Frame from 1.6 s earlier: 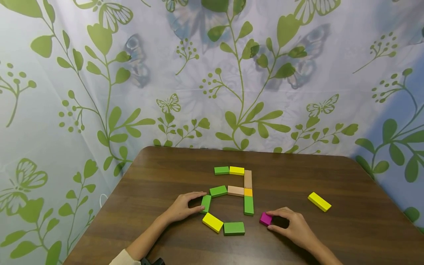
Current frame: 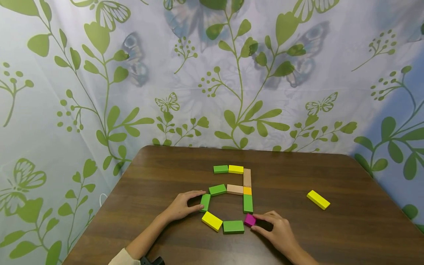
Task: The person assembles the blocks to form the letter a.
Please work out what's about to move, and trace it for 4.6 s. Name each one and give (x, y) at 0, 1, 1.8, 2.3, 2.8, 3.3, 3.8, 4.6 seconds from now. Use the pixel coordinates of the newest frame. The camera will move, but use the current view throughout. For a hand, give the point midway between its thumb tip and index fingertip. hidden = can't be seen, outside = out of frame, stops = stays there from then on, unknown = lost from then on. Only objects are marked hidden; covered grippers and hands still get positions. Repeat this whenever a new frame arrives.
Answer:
right hand: (256, 223) (254, 222) (253, 222) (254, 221) (253, 222) (254, 221) (283, 197) (321, 199)

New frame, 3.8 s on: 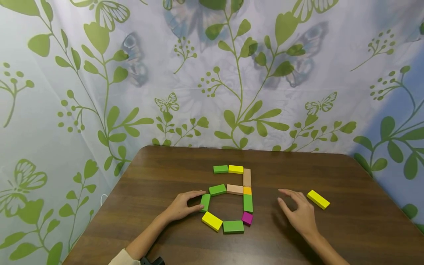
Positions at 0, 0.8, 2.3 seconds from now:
right hand: (283, 197) (321, 199) unknown

